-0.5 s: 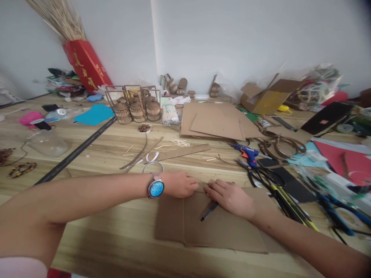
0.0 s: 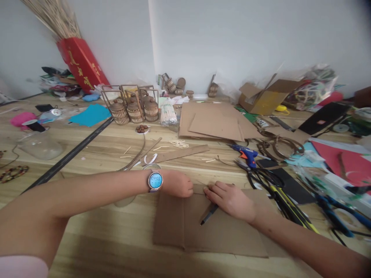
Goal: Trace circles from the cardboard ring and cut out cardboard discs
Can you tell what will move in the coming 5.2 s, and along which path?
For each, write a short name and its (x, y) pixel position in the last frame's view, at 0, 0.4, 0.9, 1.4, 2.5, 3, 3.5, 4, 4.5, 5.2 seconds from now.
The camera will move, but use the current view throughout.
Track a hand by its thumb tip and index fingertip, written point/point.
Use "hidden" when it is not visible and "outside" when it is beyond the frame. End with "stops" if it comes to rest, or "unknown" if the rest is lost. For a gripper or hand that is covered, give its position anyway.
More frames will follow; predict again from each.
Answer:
black and clear pen: (211, 211) (211, 210) (211, 204) (210, 208) (195, 202) (185, 202) (196, 200) (191, 204) (197, 195) (208, 198)
left hand: (184, 198)/(188, 194) (186, 196)/(191, 191) (181, 194)/(184, 190) (185, 196)/(187, 193) (189, 187)/(187, 193) (188, 187)/(189, 192) (190, 188)/(189, 190) (190, 187)/(189, 192) (194, 183)/(191, 186) (198, 193)/(193, 191)
right hand: (210, 194)/(205, 191) (209, 194)/(205, 191) (206, 193)/(203, 189) (205, 194)/(200, 189) (192, 192)/(194, 191) (190, 190)/(194, 195) (200, 190)/(194, 191) (199, 188)/(195, 195) (203, 189)/(199, 189) (208, 192)/(204, 189)

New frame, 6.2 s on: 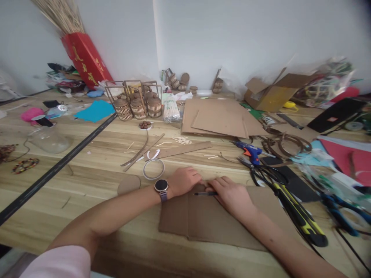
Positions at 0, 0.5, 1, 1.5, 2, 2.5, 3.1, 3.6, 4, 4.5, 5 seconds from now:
creased cardboard sheet: (220, 220) (219, 217) (220, 220) (218, 218) (219, 216) (218, 216) (218, 217) (217, 212) stops
black and clear pen: (209, 193) (224, 195) (211, 195) (199, 196) (213, 194) (213, 190) (206, 191) (219, 163) (216, 169) stops
right hand: (215, 185)/(212, 188) (226, 189)/(216, 185) (213, 187)/(211, 188) (215, 187)/(209, 192) (215, 188)/(209, 184) (217, 188)/(211, 185) (215, 184)/(212, 187) (215, 166)/(219, 163) (211, 185)/(211, 183) (213, 182)/(210, 188) (209, 181)/(211, 184)

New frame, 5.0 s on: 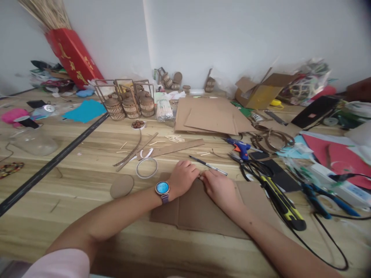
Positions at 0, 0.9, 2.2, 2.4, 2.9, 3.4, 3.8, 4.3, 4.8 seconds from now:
creased cardboard sheet: (210, 208) (200, 216) (201, 213) (202, 213) (202, 213) (201, 215) (202, 212) stops
left hand: (198, 175)/(195, 178) (192, 184)/(188, 186) (200, 184)/(197, 187) (199, 183)/(196, 187) (199, 184)/(195, 187) (198, 181)/(196, 185) (198, 176)/(198, 180) (207, 181)/(203, 186) (207, 182)/(204, 185)
right hand: (202, 178)/(204, 181) (197, 186)/(196, 185) (206, 185)/(206, 187) (210, 185)/(207, 191) (206, 184)/(203, 183) (210, 183)/(206, 188) (207, 179)/(206, 183) (216, 181)/(212, 186) (214, 183)/(212, 188)

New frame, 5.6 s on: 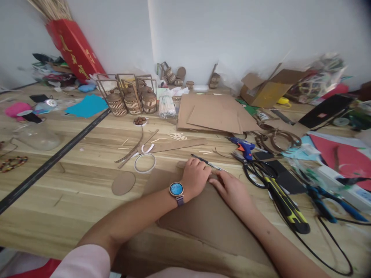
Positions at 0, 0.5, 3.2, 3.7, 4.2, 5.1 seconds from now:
creased cardboard sheet: (204, 214) (200, 214) (195, 204) (202, 208) (223, 216) (221, 215)
white-edged cardboard ring: (145, 162) (145, 162) (145, 162) (145, 162) (146, 160) (174, 202)
narrow cardboard offcut strip: (198, 171) (224, 156) hidden hidden hidden hidden
left hand: (211, 172)/(208, 172) (219, 261)/(218, 213) (215, 256)/(215, 213) (158, 210)/(151, 190) (147, 168)/(148, 169) (162, 219)/(164, 201)
right hand: (213, 178)/(212, 176) (225, 168)/(228, 170) unknown

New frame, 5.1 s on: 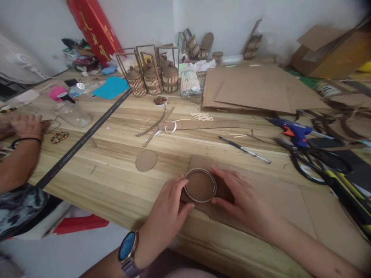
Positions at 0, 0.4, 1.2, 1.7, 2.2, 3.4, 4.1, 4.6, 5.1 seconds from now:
left hand: (186, 200)/(188, 182) (186, 202)/(187, 185) (189, 203)/(188, 189) (191, 206)/(188, 185) (191, 205)/(189, 180) (198, 203)/(187, 175) (197, 203)/(185, 175) (197, 203)/(189, 176) (197, 202)/(193, 175)
right hand: (215, 194)/(209, 170) (210, 197)/(207, 171) (208, 200)/(206, 173) (209, 201)/(206, 173) (209, 198)/(207, 173) (208, 198)/(205, 172) (207, 198)/(205, 173) (208, 198)/(206, 172) (213, 194)/(209, 172)

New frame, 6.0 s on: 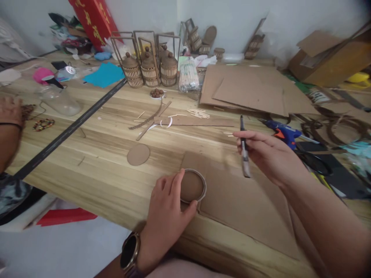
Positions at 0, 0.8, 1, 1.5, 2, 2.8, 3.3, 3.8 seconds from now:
black and clear pen: (244, 147) (211, 167) (209, 171) (213, 168) (208, 175) (210, 179) (210, 177) (212, 174)
right hand: (243, 142)/(229, 136) (194, 177)/(190, 176) (192, 179)/(188, 179) (196, 174)/(191, 174) (193, 184)/(188, 184) (193, 185)/(189, 188) (196, 185)/(193, 189) (197, 184)/(195, 189)

